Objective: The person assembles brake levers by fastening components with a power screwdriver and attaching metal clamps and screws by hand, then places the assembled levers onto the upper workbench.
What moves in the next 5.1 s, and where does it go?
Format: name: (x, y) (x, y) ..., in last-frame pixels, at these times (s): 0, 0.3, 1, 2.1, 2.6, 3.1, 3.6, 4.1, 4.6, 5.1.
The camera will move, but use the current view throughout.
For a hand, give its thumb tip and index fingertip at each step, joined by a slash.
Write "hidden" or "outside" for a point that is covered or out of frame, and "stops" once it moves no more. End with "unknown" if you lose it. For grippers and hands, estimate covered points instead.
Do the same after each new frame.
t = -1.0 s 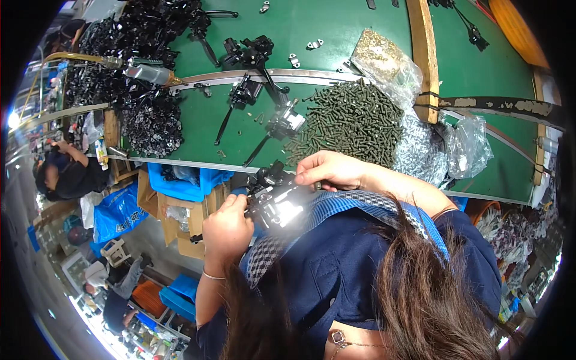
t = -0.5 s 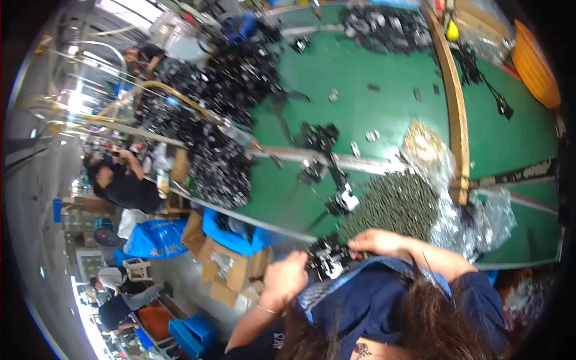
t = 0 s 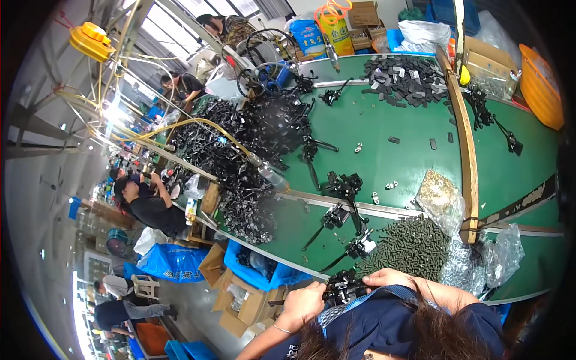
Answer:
black brake lever assembly: (343, 289) (346, 293) (349, 286) (328, 219) (404, 186) (491, 182) stops
black brake lever assembly: (335, 217) (335, 217) (335, 217) (335, 217) (335, 217) (335, 217) (335, 217) (366, 226) (343, 236) (383, 239)
black brake lever assembly: (361, 246) (361, 246) (361, 246) (361, 246) (361, 246) (361, 246) (361, 246) (361, 246) (345, 249) (398, 251)
left hand: (319, 298)/(319, 292) (321, 301)/(321, 295) (335, 294)/(337, 290) (331, 237)/(329, 235) (387, 206)/(383, 203) (420, 204)/(420, 196) (339, 257)/(339, 233) (339, 249)/(337, 224) (319, 247)/(319, 227) (376, 238)/(375, 225)
right hand: (362, 279)/(365, 291) (366, 283)/(368, 292) (373, 286)/(376, 277) (391, 253)/(397, 253) (405, 272)/(409, 273) (426, 282)/(428, 283) (406, 280)/(411, 280) (416, 286)/(418, 286) (406, 305)/(404, 306) (419, 336)/(416, 338)

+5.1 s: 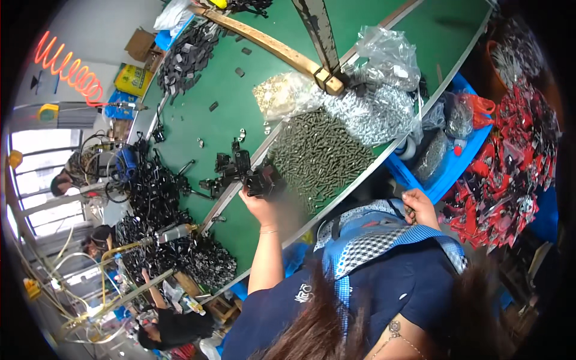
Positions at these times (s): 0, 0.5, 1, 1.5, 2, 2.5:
black brake lever assembly: (254, 183) (274, 85) (302, 23) (297, 6) stops
black brake lever assembly: (267, 178) (280, 70) (301, 46) (324, 24) stops
black brake lever assembly: (229, 166) (229, 166) (229, 166) (228, 165) (223, 167) (218, 162)
left hand: (265, 182)/(253, 175) (294, 110)/(279, 103) (312, 35)/(307, 25) (249, 169)/(241, 180) (241, 183)/(241, 190) (240, 171)/(239, 179)
right hand: (404, 195)/(406, 198) (441, 184)/(440, 188) (431, 188)/(434, 197) (430, 175)/(432, 183) (423, 171)/(424, 174) (423, 176)/(424, 178)

